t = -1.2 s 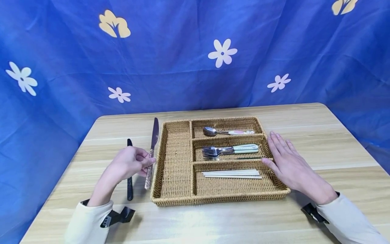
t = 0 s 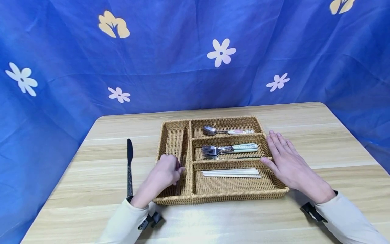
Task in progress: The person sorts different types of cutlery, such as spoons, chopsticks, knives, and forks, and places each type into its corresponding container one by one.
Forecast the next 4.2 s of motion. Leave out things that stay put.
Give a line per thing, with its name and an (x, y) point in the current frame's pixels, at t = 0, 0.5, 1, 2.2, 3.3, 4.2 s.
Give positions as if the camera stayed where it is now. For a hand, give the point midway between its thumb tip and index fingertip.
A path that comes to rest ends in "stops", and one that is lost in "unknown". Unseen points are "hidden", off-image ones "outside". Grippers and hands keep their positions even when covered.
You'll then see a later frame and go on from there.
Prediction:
left hand: (170, 177) (175, 176) (175, 175) (139, 150) (110, 169) (115, 176)

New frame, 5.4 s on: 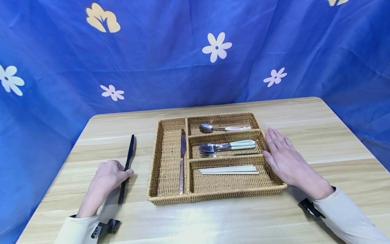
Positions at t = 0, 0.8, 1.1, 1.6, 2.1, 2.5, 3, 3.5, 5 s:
black table knife: (127, 169) (125, 166) (128, 159) (143, 153) (156, 153) (160, 154) (171, 158) (174, 162) hidden
left hand: (117, 176) (116, 172) (119, 167) (131, 162) (147, 161) (152, 162) (164, 168) (165, 172) unknown

